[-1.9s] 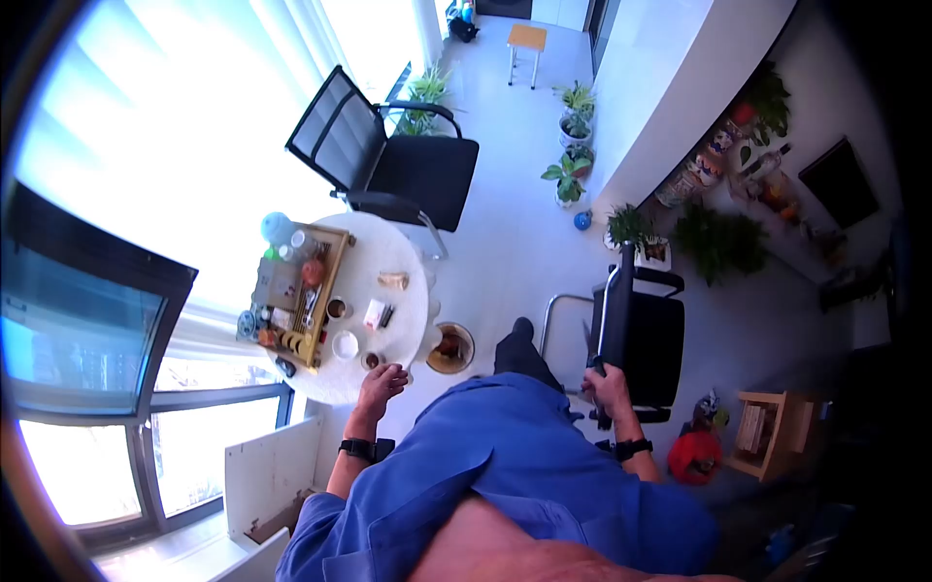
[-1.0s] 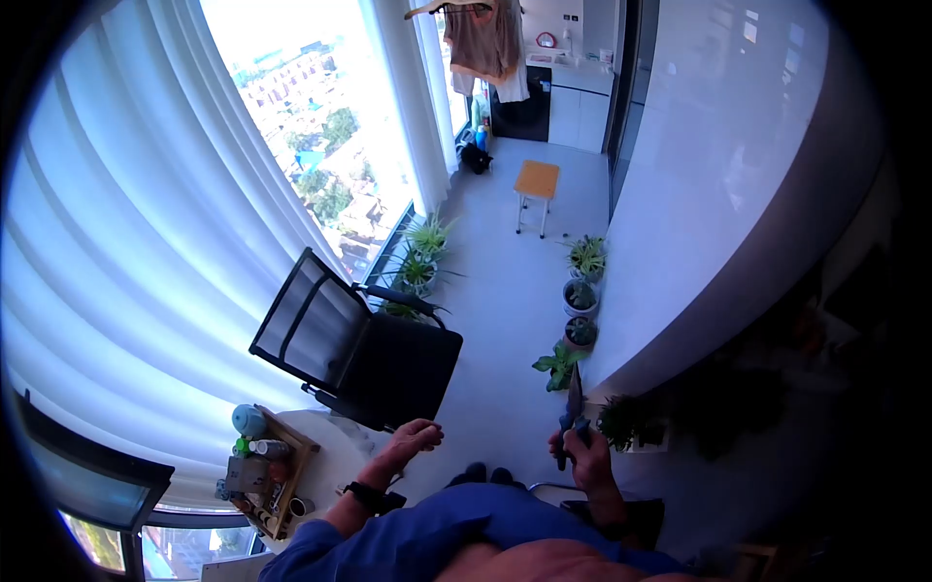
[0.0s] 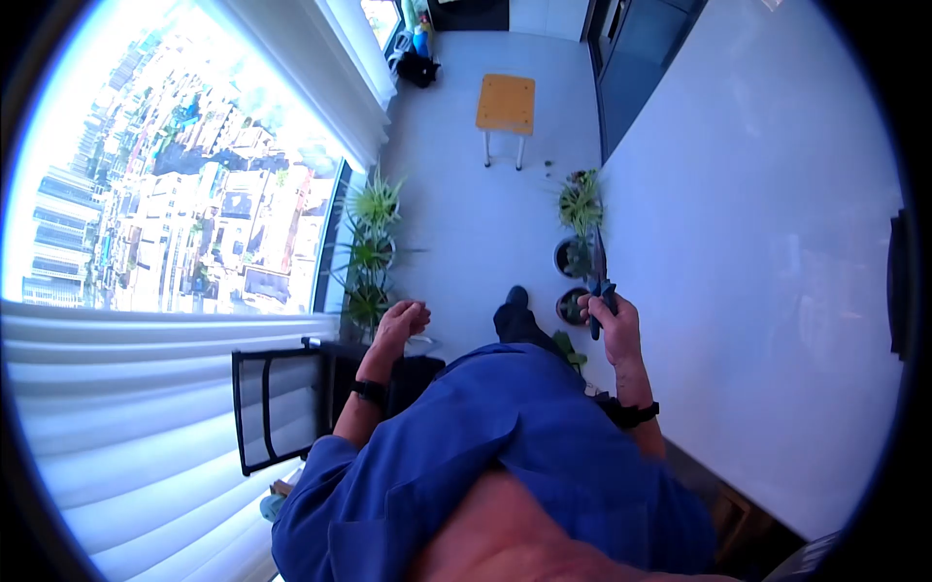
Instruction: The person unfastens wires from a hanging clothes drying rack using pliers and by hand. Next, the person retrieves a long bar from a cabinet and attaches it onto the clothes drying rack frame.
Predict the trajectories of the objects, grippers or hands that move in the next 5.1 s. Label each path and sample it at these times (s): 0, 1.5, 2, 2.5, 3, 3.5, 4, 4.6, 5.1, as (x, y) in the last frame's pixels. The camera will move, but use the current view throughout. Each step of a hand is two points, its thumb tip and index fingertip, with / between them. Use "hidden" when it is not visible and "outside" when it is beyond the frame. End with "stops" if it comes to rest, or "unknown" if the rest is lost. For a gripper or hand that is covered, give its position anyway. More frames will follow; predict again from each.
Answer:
long-nose pliers with dark teal handles: (601, 287) (601, 57) (608, 28) (590, 30) outside outside outside outside outside
left hand: (417, 299)/(426, 300) (435, 72)/(437, 80) (415, 76)/(417, 84) (441, 47)/(442, 55) outside outside outside outside outside
right hand: (596, 294)/(587, 297) (597, 60)/(600, 69) (610, 23)/(609, 37) (593, 30)/(592, 38) outside outside outside outside outside

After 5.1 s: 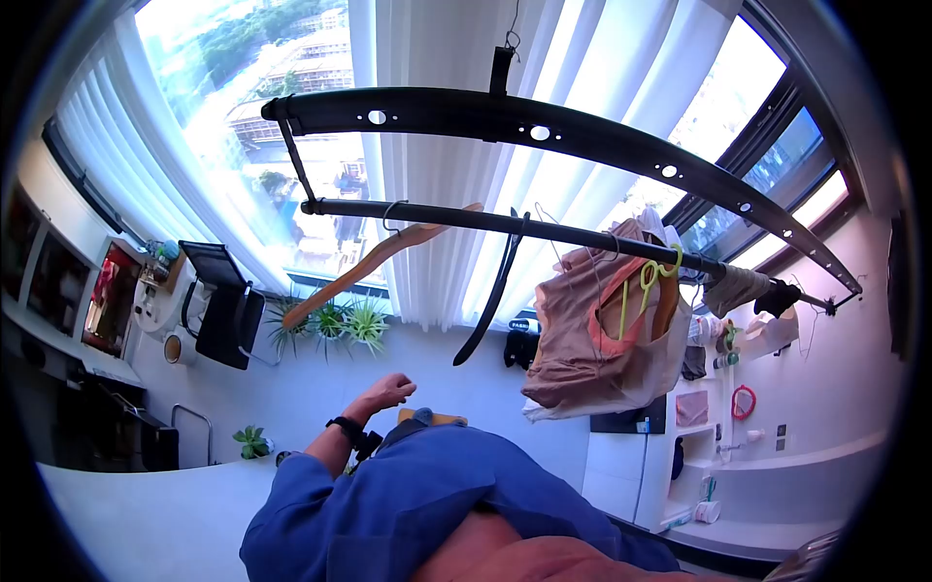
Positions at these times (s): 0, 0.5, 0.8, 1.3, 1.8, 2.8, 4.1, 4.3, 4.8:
long-nose pliers with dark teal handles: (511, 434) (517, 456) (520, 468) (527, 484) (520, 488) (528, 490) (533, 481) (538, 475) (548, 469)
left hand: (416, 386)/(412, 390) (403, 384)/(402, 389) (393, 391)/(392, 396) (386, 394)/(382, 399) unknown
right hand: (535, 479)/(536, 485) (524, 464)/(520, 462) (525, 469)/(521, 468) (532, 495)/(532, 493) (527, 496)/(528, 492) (540, 487)/(527, 506) (540, 473)/(539, 488) (544, 465)/(536, 481) (542, 466)/(544, 476)

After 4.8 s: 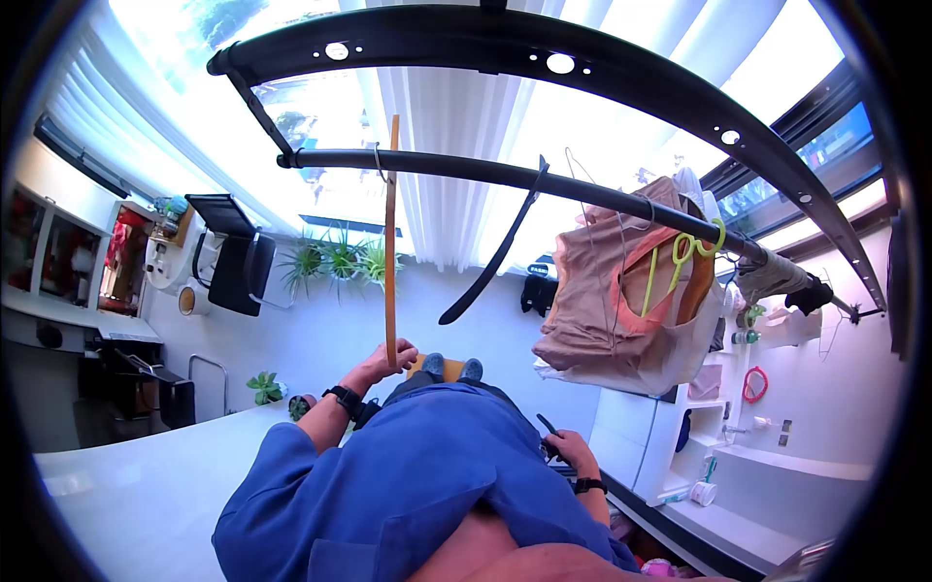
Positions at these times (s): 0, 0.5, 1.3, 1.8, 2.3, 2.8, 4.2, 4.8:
long-nose pliers with dark teal handles: (553, 439) (606, 397) (741, 244) (747, 208) (755, 200) (740, 177) (713, 211) (684, 336)
left hand: (416, 350)/(415, 354) (368, 318)/(374, 322) (351, 296)/(362, 285) (582, 278)/(588, 248) (714, 147)/(701, 121) (710, 136)/(710, 125) (705, 152)/(711, 146) (693, 221)/(690, 198)
right hand: (548, 437)/(548, 446) (602, 412)/(607, 388) (734, 264)/(741, 241) (752, 226)/(757, 207) (775, 216)/(775, 176) (744, 187)/(755, 147) (717, 218)/(714, 207) (669, 349)/(690, 313)

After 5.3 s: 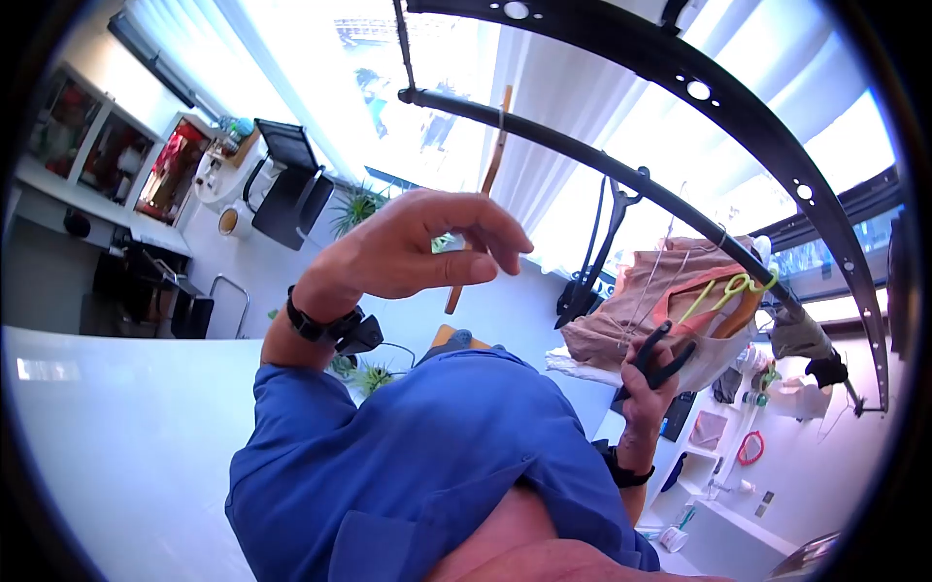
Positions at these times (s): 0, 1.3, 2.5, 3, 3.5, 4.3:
long-nose pliers with dark teal handles: (654, 367) (495, 338) (377, 329) (348, 383) (392, 419) (398, 387)
left hand: (489, 274)/(517, 249) (404, 394)/(413, 398) (365, 334)/(383, 329) (354, 389)/(359, 392) (400, 430)/(406, 414) (409, 391)/(413, 388)
right hand: (627, 371)/(637, 344) (495, 348)/(506, 341) (389, 333)/(390, 322) (413, 338)/(412, 333) (478, 345)/(476, 340) (498, 329)/(496, 328)

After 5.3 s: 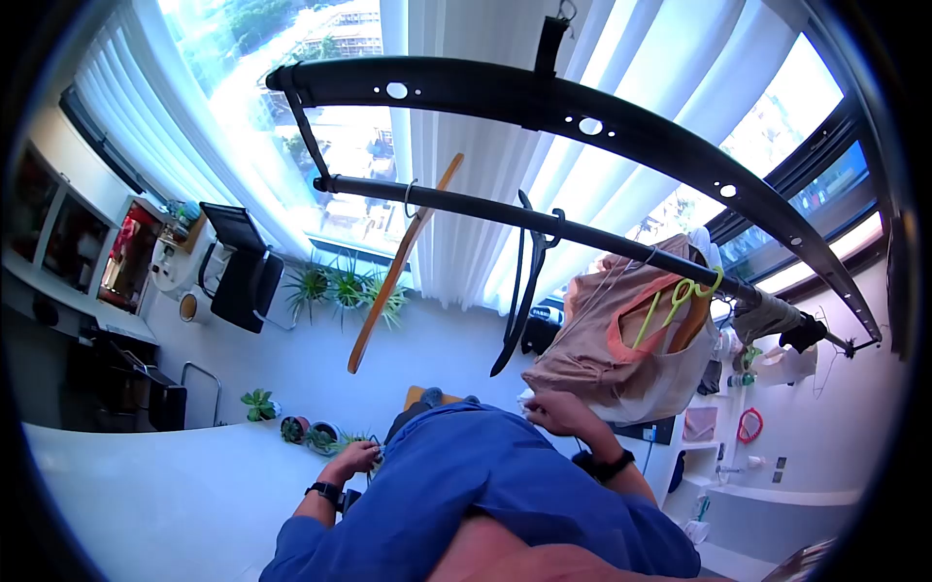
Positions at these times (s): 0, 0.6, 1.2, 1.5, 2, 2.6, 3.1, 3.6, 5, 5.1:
black clothes drying rack: (597, 163) (597, 163) (597, 163) (628, 164) (619, 160) (626, 159) stops
thin metal suspension wire: (565, 10) (565, 10) (565, 10) (578, 9) (578, 7) (610, 8) outside outside outside outside
left hand: (376, 447)/(381, 452) (316, 356)/(326, 348) (515, 88)/(507, 50) (550, 52)/(549, 40) (559, 35)/(561, 33) (581, 28)/(577, 19) (589, 22)/(587, 17) (580, 24)/(573, 27) (574, 42)/(570, 38) (572, 48)/(569, 43)
right hand: (530, 415)/(528, 405) (680, 302)/(680, 294) (595, 41)/(591, 24) (582, 35)/(579, 32) (598, 25)/(603, 26) (653, 19)/(654, 10) outside outside (588, 24)/(583, 30) (586, 22)/(579, 26)

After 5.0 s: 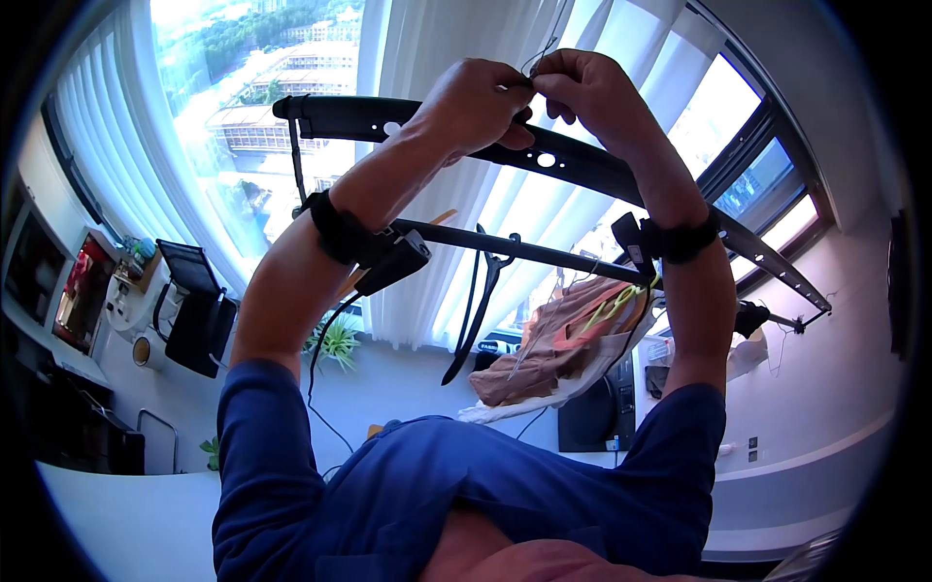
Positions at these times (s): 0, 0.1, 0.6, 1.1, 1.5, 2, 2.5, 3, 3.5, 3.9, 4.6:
black clothes drying rack: (568, 182) (564, 183) (554, 193) (558, 185) (541, 167) (513, 151) (502, 150) (507, 148) (505, 152) (507, 150) (499, 143)
thin metal suspension wire: (542, 54) (538, 55) (523, 70) (533, 61) (541, 45) (530, 32) (540, 36) (543, 44) (566, 54) (544, 29) (561, 15)
left hand: (530, 95)/(526, 91) (529, 99)/(525, 95) (485, 182)/(478, 182) (463, 121)/(490, 110) (486, 122)/(493, 89) (484, 115)/(492, 79) (495, 120)/(483, 81) (493, 117)/(483, 80) (496, 121)/(490, 84) (488, 121)/(484, 85) (482, 109)/(477, 75)
right hand: (541, 82)/(536, 85) (540, 80)/(533, 83) (538, 81)/(530, 82) (535, 86)/(528, 84) (549, 70)/(549, 68) (533, 55)/(541, 54) (548, 45)/(565, 59) (574, 41)/(573, 62) (600, 76)/(590, 74) (584, 25)/(589, 27) outside

